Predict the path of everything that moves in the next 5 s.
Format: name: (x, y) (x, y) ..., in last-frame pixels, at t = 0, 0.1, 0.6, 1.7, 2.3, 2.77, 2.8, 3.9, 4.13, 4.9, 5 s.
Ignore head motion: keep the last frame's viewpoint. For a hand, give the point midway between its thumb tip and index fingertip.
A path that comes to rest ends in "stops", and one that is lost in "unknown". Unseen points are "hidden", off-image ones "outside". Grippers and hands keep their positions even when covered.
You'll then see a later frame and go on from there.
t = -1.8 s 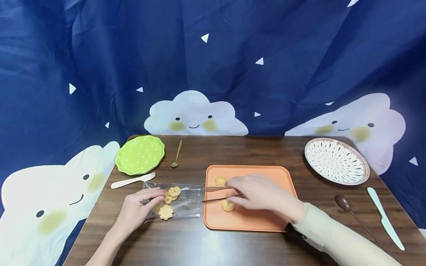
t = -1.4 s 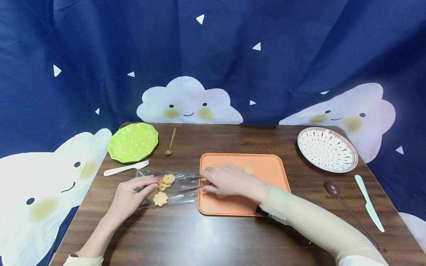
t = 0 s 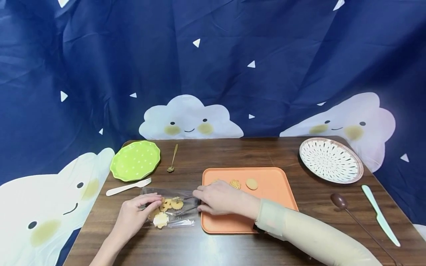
metal tongs: hidden (189, 204) (192, 204) (197, 199) (202, 195) (198, 200) (198, 200) (206, 198) (204, 197) stops
ring-shaped butter cookie: hidden (177, 204) (178, 207) (183, 201) (183, 203) (184, 203) (184, 203) (192, 198) stops

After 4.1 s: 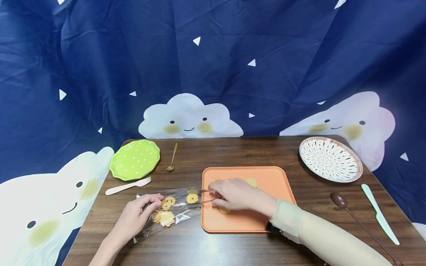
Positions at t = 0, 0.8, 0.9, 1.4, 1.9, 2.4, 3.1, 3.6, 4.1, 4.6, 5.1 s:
metal tongs: (204, 197) (202, 196) (203, 194) (239, 190) (258, 201) (259, 201) (223, 195) (197, 199) (190, 198) (186, 197) (186, 198)
ring-shaped butter cookie: (192, 198) (192, 197) (192, 195) (225, 191) (246, 203) (246, 202) (246, 206) hidden hidden hidden hidden
right hand: (219, 200) (216, 198) (217, 197) (254, 194) (273, 204) (274, 204) (237, 195) (212, 199) (202, 199) (197, 197) (197, 197)

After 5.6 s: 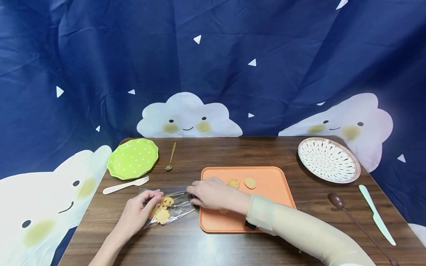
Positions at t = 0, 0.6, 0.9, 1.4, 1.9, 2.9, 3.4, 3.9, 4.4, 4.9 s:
metal tongs: (184, 197) (188, 198) (184, 199) (185, 198) (194, 198) (194, 197) (198, 192) (198, 193) (216, 183) (270, 187)
pretzel-shaped cookie: (167, 202) (171, 202) (170, 202) (172, 201) (180, 199) (181, 199) (184, 193) (184, 194) (201, 184) (253, 192)
right hand: (195, 198) (201, 199) (195, 200) (199, 200) (211, 201) (208, 198) (214, 197) (215, 195) (234, 187) (280, 188)

